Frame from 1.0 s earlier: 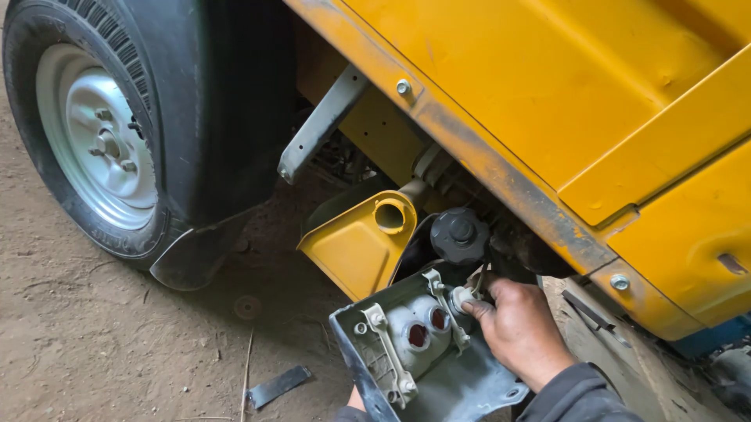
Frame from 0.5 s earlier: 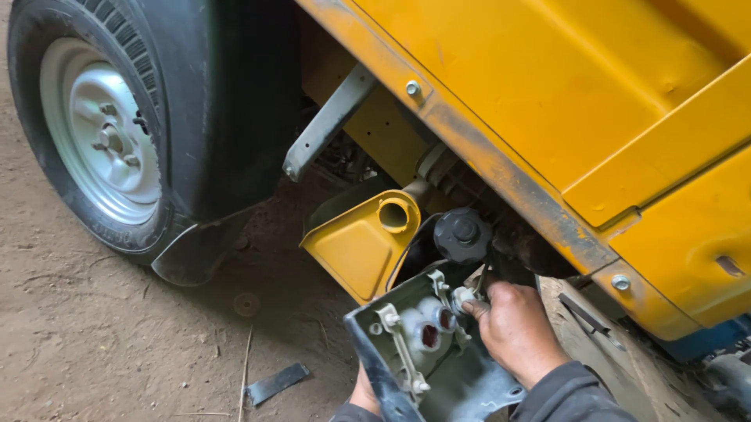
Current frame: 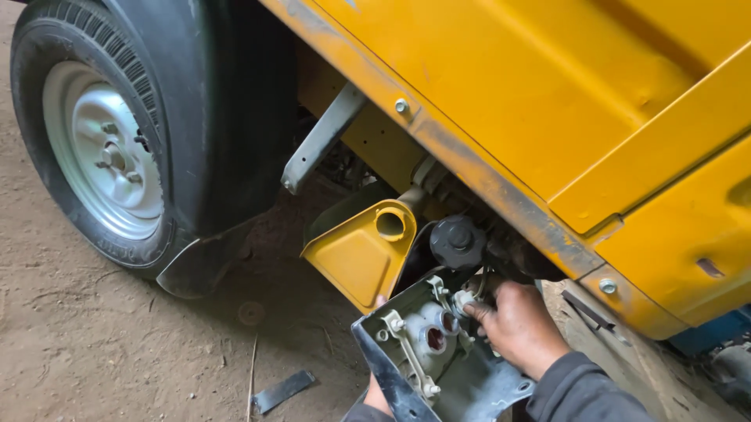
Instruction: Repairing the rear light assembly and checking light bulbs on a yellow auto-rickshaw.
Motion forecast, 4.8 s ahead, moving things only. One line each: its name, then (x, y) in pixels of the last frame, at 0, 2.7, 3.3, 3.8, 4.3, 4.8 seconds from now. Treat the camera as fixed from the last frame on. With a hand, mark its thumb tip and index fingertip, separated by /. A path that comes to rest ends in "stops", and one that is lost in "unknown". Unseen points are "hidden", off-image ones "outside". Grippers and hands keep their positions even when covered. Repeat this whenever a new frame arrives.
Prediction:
tail light assembly with black metal bracket: (437, 348) (429, 338) (447, 329) (447, 335) (438, 327) (438, 326)
light bulb in white socket: (465, 302) (460, 294) (481, 314) (470, 307) stops
left hand: (381, 394)/(404, 396) (413, 330)/(433, 322) (403, 304)/(431, 291) (415, 323)/(447, 304) (401, 310)/(427, 293) (403, 314)/(432, 290)
right hand: (465, 304)/(475, 290) (458, 308)/(452, 289) (481, 323)/(486, 305) (475, 314)/(479, 299) (489, 315)/(488, 300) (469, 304)/(475, 305)

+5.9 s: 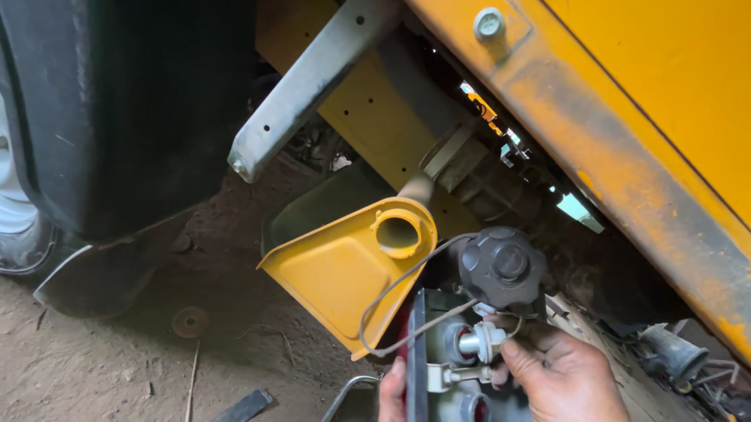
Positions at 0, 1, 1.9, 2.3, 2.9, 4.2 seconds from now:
tail light assembly with black metal bracket: (452, 375) (455, 400) outside (448, 408) (445, 410) (448, 420)
light bulb in white socket: (486, 341) (482, 356) (472, 341) (466, 334) (474, 344) (473, 351)
left hand: (395, 362)/(431, 317) (406, 375)/(441, 349) (392, 343)/(438, 347) (397, 346)/(446, 342) (395, 346)/(438, 335) (395, 348)/(444, 346)
right hand: (503, 346)/(492, 326) (484, 363)/(497, 338) (471, 352)/(484, 334) (469, 342)/(489, 334) (480, 348)/(489, 331) (478, 358)/(477, 332)

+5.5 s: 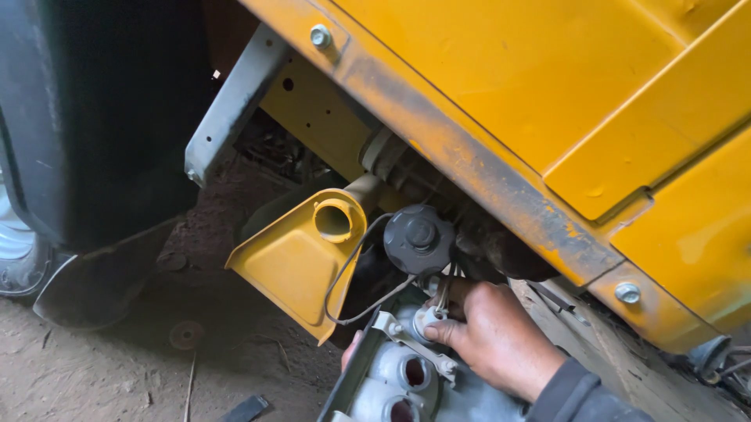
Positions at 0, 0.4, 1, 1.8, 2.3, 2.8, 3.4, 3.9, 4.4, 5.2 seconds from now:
tail light assembly with black metal bracket: hidden (409, 372) (418, 372) (416, 376) (416, 383) (420, 383) (420, 395) (423, 390) (412, 379) hidden
light bulb in white socket: (429, 321) (430, 316) (427, 316) (452, 309) (439, 307) (468, 320) (476, 340) (460, 339) (458, 340) (470, 354)
right hand: (422, 330)/(423, 303) (424, 323)/(438, 294) (426, 318)/(432, 295) (468, 306)/(458, 297) (433, 312)/(460, 304) (480, 316)/(462, 300) (499, 329)/(474, 307) (480, 336)/(461, 317) (472, 325)/(455, 327) (486, 346)/(449, 348)

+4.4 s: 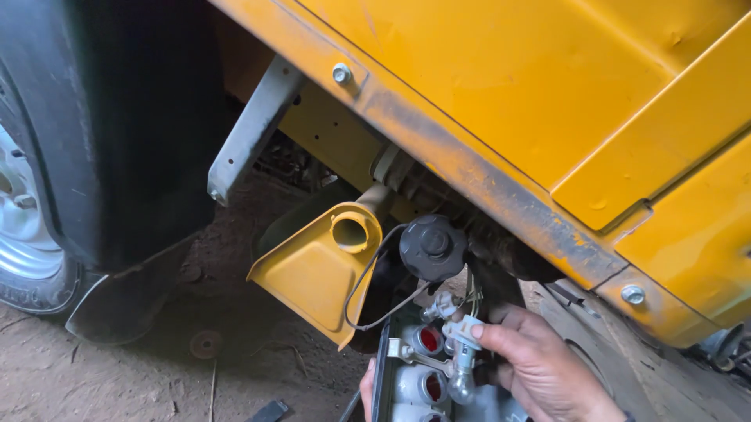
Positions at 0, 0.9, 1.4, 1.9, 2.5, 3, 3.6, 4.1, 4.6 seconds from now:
light bulb in white socket: (466, 336) (478, 350) (475, 342) (456, 318) (469, 325) (465, 330) (472, 329) (471, 331) (468, 335)
right hand: (478, 321)/(462, 325) (493, 342)/(457, 345) (493, 337)/(450, 341) (472, 358)/(479, 315) (463, 362)/(483, 343) (467, 362)/(477, 348) (481, 355)/(494, 337) (470, 360)/(482, 338) (467, 366)/(480, 346)

